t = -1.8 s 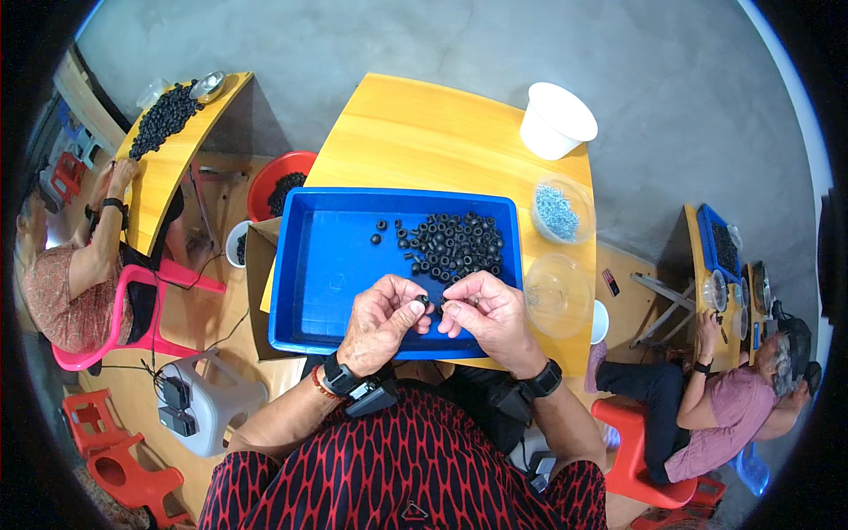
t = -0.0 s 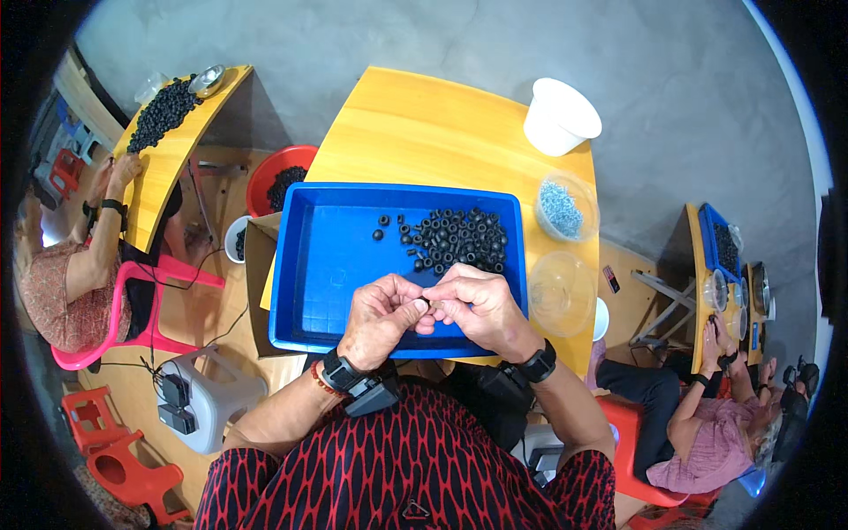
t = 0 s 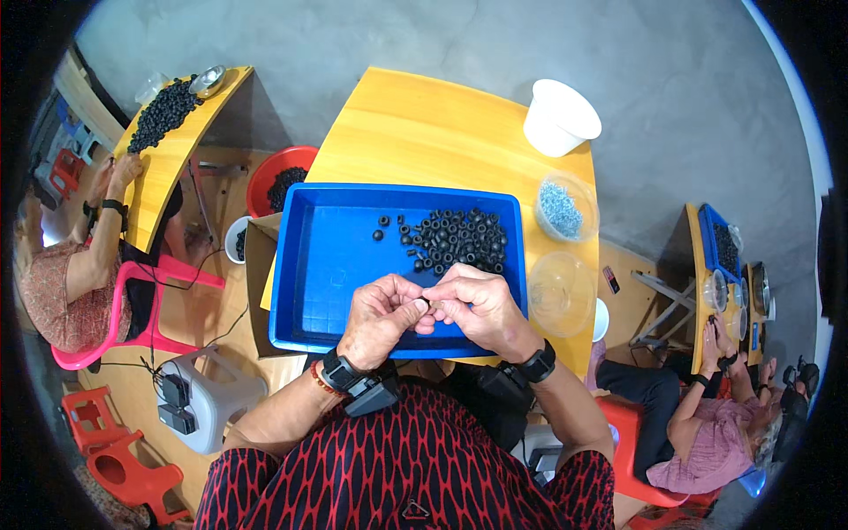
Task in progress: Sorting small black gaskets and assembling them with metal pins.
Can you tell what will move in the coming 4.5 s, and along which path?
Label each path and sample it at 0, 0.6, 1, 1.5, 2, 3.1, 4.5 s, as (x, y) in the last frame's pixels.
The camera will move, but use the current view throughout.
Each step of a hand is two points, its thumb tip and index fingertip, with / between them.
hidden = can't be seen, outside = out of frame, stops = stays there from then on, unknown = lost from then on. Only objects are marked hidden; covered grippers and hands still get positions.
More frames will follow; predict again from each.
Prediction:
black round gasket: (424, 302) (425, 305) (423, 303) (433, 301) (425, 301) (236, 284) hidden
black round gasket: hidden hidden hidden hidden hidden (445, 308) (419, 297)
left hand: (424, 299)/(422, 298) (423, 298)/(422, 299) (416, 297)/(419, 297) (427, 298)/(429, 300) (426, 305)/(423, 305) (222, 280)/(225, 282) (416, 293)/(418, 289)
right hand: (440, 300)/(427, 297) (435, 305)/(423, 295) (422, 323)/(426, 288) (429, 318)/(444, 297) (427, 316)/(434, 289) (450, 316)/(449, 304) (565, 301)/(565, 302)

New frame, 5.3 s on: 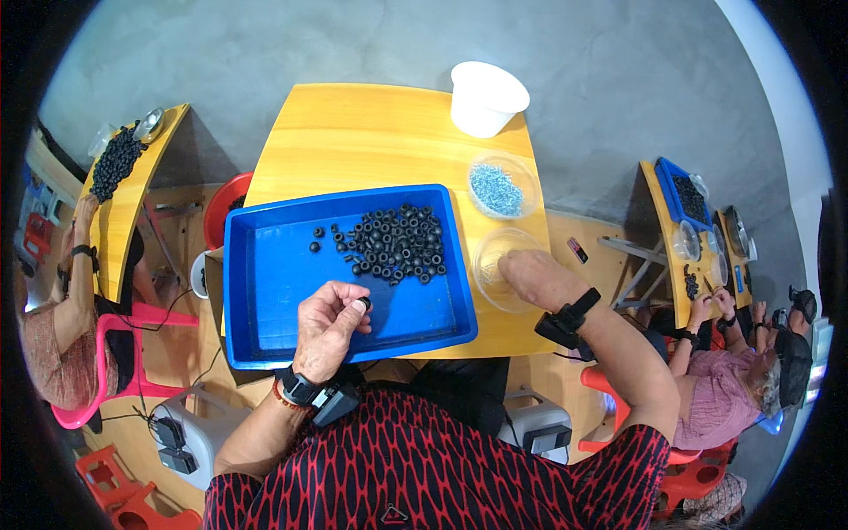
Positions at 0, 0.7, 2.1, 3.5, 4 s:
black round gasket: (364, 303) (364, 303) (371, 305) (351, 289) (365, 298)
left hand: (361, 301)/(364, 294) (362, 300)/(364, 295) (371, 307)/(371, 298) (350, 291)/(347, 284) (364, 300)/(365, 291)
right hand: (514, 275)/(512, 275) (518, 278)/(516, 276) (382, 304)/(379, 297) (409, 286)/(406, 283) (392, 294)/(387, 290)

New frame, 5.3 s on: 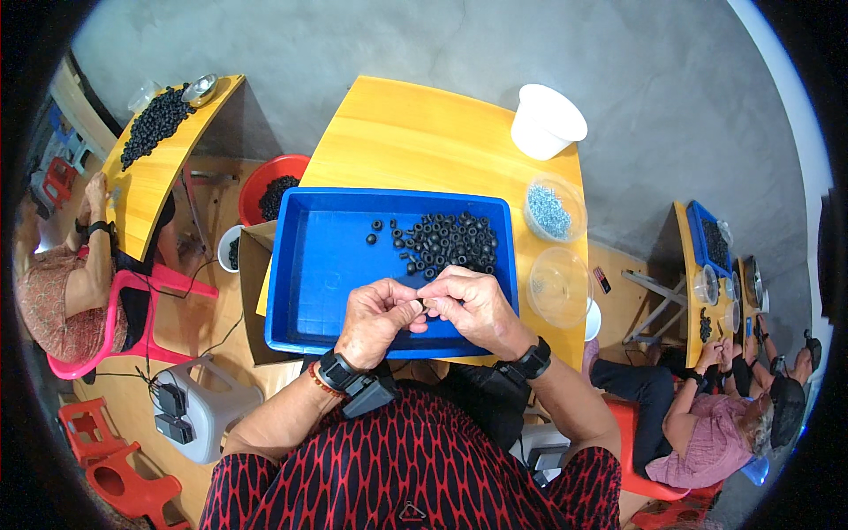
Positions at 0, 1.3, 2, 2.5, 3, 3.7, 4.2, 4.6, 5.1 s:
black round gasket: (421, 305) (428, 300) (428, 309) (290, 267) hidden hidden hidden hidden hidden
black round gasket: hidden hidden hidden hidden (445, 286) (409, 323) (429, 306) (421, 298) (421, 297)
left hand: (419, 302)/(418, 300) (421, 299)/(421, 302) (425, 309)/(421, 311) (294, 275)/(285, 265) (248, 290)/(247, 280) (359, 319)/(358, 301) (427, 313)/(427, 306) (418, 299)/(424, 293) (423, 300)/(423, 292)
right hand: (431, 300)/(424, 296) (421, 319)/(441, 302) (423, 323)/(434, 309) (461, 288)/(460, 280) (449, 294)/(451, 281) (417, 330)/(417, 325) (524, 288)/(521, 282) (545, 284)/(545, 286) (552, 285)/(549, 280)

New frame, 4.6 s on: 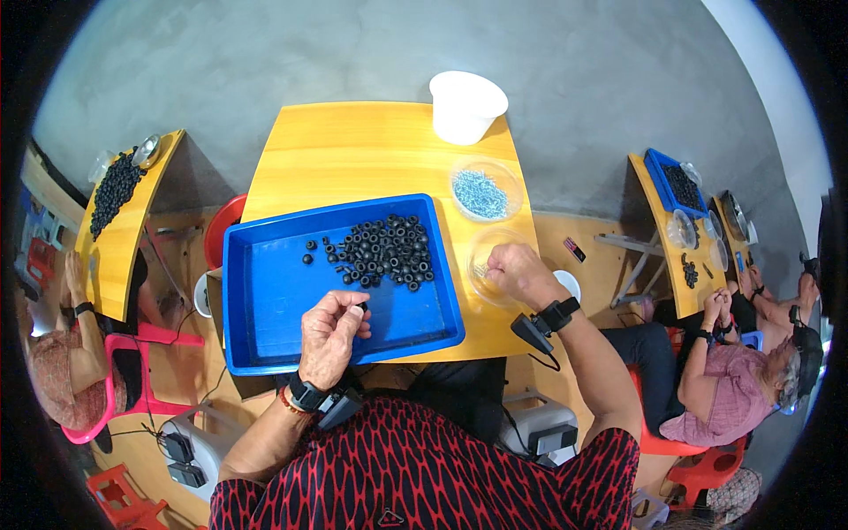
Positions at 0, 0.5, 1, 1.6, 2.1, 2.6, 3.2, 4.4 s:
black round gasket: (362, 306) (360, 306) (364, 306) (371, 311) (372, 313) (370, 310) (323, 295) (331, 299)
small metal pin: hidden hidden (446, 276) (380, 303) (375, 310) hidden hidden hidden
left hand: (358, 308)/(364, 301) (362, 308)/(363, 300) (364, 308)/(366, 301) (370, 311)/(368, 303) (371, 312)/(372, 304) (368, 309)/(371, 303) (323, 298)/(322, 294) (330, 302)/(329, 296)
right hand: (495, 268)/(496, 269) (503, 267)/(499, 263) (456, 279)/(453, 274) (394, 301)/(389, 294) (382, 306)/(373, 302) (387, 309)/(379, 302) (423, 273)/(416, 266) (397, 289)/(398, 287)

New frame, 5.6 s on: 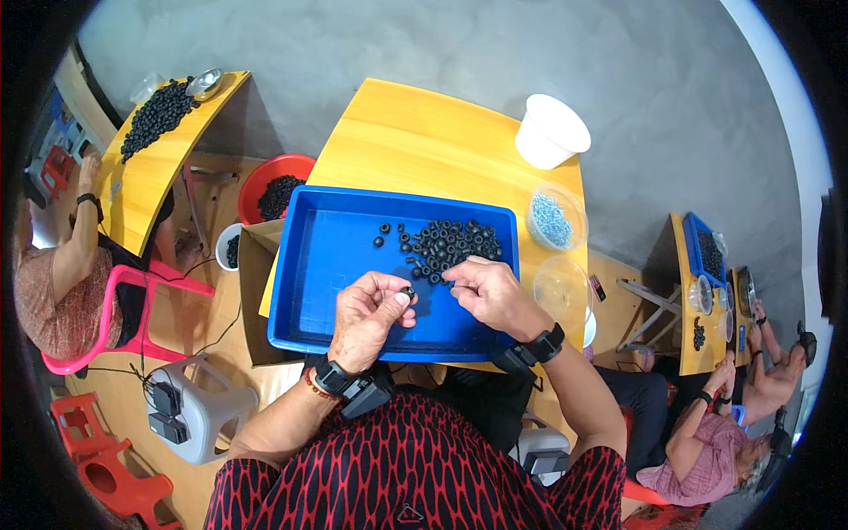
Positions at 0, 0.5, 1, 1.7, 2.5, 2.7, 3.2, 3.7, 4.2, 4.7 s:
black round gasket: (407, 291) (412, 296) (411, 296) (412, 302) (410, 308) (408, 308) (414, 305) stops
small black insert: (449, 284) (428, 288) (417, 291) hidden hidden hidden hidden hidden hidden hidden
left hand: (406, 294)/(406, 287) (410, 296)/(411, 289) (408, 296)/(409, 289) (406, 301)/(407, 297) (404, 302)/(407, 298) (402, 301)/(405, 298) (411, 305)/(410, 303) (414, 302)/(412, 307) (414, 309)/(409, 313) (419, 307)/(416, 311)
right hand: (457, 290)/(449, 280) (432, 293)/(429, 284) (422, 291)/(417, 284) (425, 299)/(419, 293) (418, 305)/(412, 296) (420, 315)/(410, 297) (409, 321)/(427, 309) (416, 316)/(436, 305) stops

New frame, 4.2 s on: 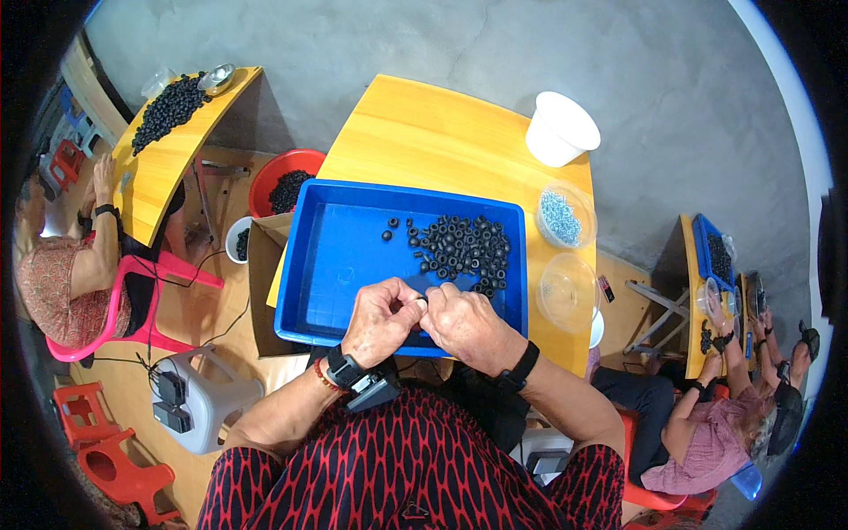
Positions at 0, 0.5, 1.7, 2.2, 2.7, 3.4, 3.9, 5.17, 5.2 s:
left hand: (422, 303)/(416, 307) (426, 302)/(423, 305) (426, 297)/(426, 303) (430, 302)/(428, 306) (426, 305)/(423, 306) (420, 297)/(424, 294) (418, 292)/(425, 287) (427, 301)/(425, 302) (427, 301)/(424, 301)
right hand: (423, 316)/(438, 309) (423, 313)/(439, 305) (424, 310)/(437, 305) (427, 325)/(441, 306) (424, 317)/(440, 307) (438, 299)/(429, 287) (443, 297)/(437, 280) (442, 305)/(438, 298) (443, 306)/(438, 298)

